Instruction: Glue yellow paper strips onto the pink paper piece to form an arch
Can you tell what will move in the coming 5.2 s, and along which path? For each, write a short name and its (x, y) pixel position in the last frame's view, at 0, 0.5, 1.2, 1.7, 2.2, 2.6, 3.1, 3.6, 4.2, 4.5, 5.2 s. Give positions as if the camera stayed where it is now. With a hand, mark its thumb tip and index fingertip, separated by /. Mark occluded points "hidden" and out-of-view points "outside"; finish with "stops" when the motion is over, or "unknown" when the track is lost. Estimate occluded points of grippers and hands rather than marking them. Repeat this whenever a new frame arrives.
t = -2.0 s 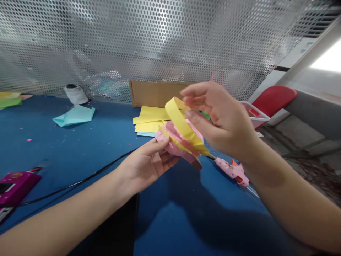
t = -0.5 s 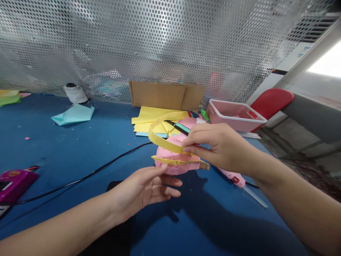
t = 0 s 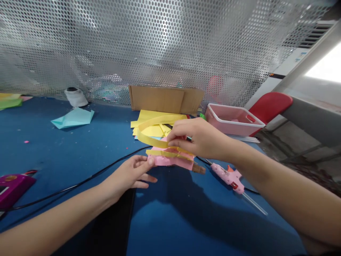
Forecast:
pink paper craft with yellow strips: (172, 154) (182, 168) (181, 174) (186, 177) (188, 175) (189, 176) (193, 177) (196, 177) (195, 178) (196, 176) (191, 174)
left hand: (158, 157)/(151, 160) (165, 172)/(165, 161) (152, 186)/(143, 203) (175, 158)/(176, 165) (184, 159)/(180, 165) (183, 158)/(175, 164) (189, 159)/(186, 164) (188, 158)/(185, 165) (187, 160)/(185, 168) (185, 158)/(183, 161) (186, 156)/(187, 152)
right hand: (172, 141)/(170, 147) (179, 146)/(177, 154) (176, 158)/(178, 164) (190, 161)/(194, 166) (202, 163)/(202, 167) (201, 163)/(200, 168) (202, 159)/(203, 166) (202, 158)/(203, 167) (201, 159)/(199, 167) (200, 157)/(190, 164) (198, 157)/(195, 165)

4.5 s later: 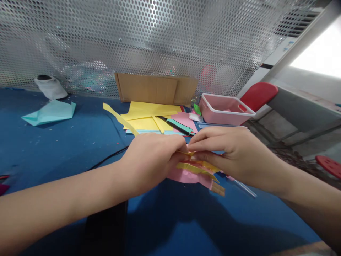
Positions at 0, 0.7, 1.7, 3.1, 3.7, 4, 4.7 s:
pink paper craft with yellow strips: (192, 171) (187, 169) (168, 128) (168, 145) (164, 137) (162, 130) (167, 129)
left hand: (180, 152)/(178, 156) (181, 150)/(182, 146) (172, 132)/(171, 138) (176, 160)/(168, 147) (169, 156)/(155, 147) (172, 150)/(158, 137) (171, 158)/(157, 149)
right hand: (196, 150)/(185, 159) (194, 150)/(191, 159) (183, 140)/(186, 151) (182, 134)/(187, 143) (189, 122)/(192, 119) (193, 107)/(189, 120) (174, 156)/(171, 160)

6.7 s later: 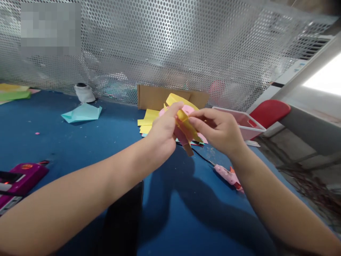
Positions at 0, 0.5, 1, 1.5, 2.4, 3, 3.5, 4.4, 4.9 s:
pink paper craft with yellow strips: (182, 122) (177, 107) (194, 130) (188, 132) (190, 132) (191, 132) (184, 126) (183, 130) (185, 129)
pink hot glue gun: (230, 176) (230, 176) (230, 176) (230, 176) (230, 176) (230, 176) (230, 176) (233, 163) (237, 150)
left hand: (189, 104)/(191, 111) (194, 129)/(174, 117) (196, 155)/(182, 139) (189, 156)/(186, 139) (191, 155)/(190, 137) (195, 152)/(188, 138) (186, 145)/(175, 133) (183, 147)/(176, 132) (183, 149)/(180, 133)
right hand: (189, 121)/(185, 120) (234, 167)/(216, 159) (222, 157)/(210, 156) (197, 142)/(199, 150) (198, 141)/(200, 151) (198, 142)/(198, 147) (214, 166)/(205, 160) unknown

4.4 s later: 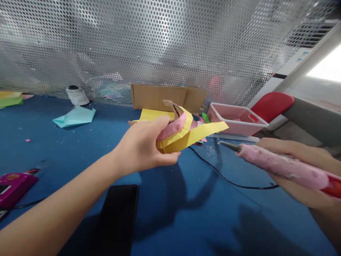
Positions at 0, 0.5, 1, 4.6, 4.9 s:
pink paper craft with yellow strips: (175, 132) (176, 132) (175, 129) (168, 123) (166, 121)
pink hot glue gun: (238, 162) (234, 156) (217, 154) (230, 142) (230, 140)
left hand: (174, 151)/(167, 134) (174, 155)/(171, 136) (174, 155)/(170, 137) (173, 145)/(152, 133) (172, 142)/(154, 132)

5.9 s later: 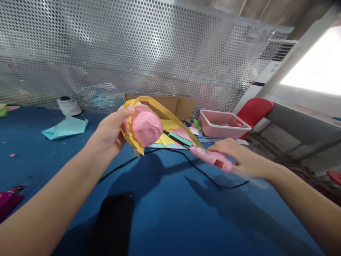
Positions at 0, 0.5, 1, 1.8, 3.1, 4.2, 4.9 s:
pink paper craft with yellow strips: (144, 127) (159, 137) (163, 132) (166, 137) (168, 140) (164, 134) (166, 134)
pink hot glue gun: (213, 159) (206, 173) (206, 173) (206, 173) (206, 173) hidden (192, 172)
left hand: (138, 108)/(142, 110) (160, 126)/(161, 122) (178, 151)/(163, 123) (183, 154)/(169, 134) (145, 119)/(158, 120) (140, 117)/(153, 118) (145, 122)/(155, 123)
right hand: (221, 166)/(205, 159) (204, 145)/(195, 134) (179, 138)/(176, 126) (178, 146)/(179, 139) (227, 158)/(216, 161) unknown

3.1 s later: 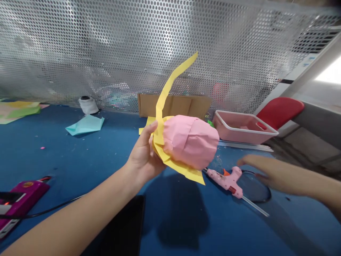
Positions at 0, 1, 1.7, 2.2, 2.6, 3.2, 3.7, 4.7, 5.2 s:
pink paper craft with yellow strips: (185, 144) (182, 137) stops
pink hot glue gun: (226, 181) hidden (225, 191) (228, 189) (226, 190) (227, 189) (232, 187) (238, 185) (238, 186)
left hand: (162, 120)/(174, 121) (157, 118)/(169, 118) (162, 124)/(171, 124) (162, 124)/(172, 121) (162, 124)/(172, 121) (164, 125)/(173, 125) (169, 127)/(174, 124) (172, 134)/(172, 124) (173, 135)/(173, 126)

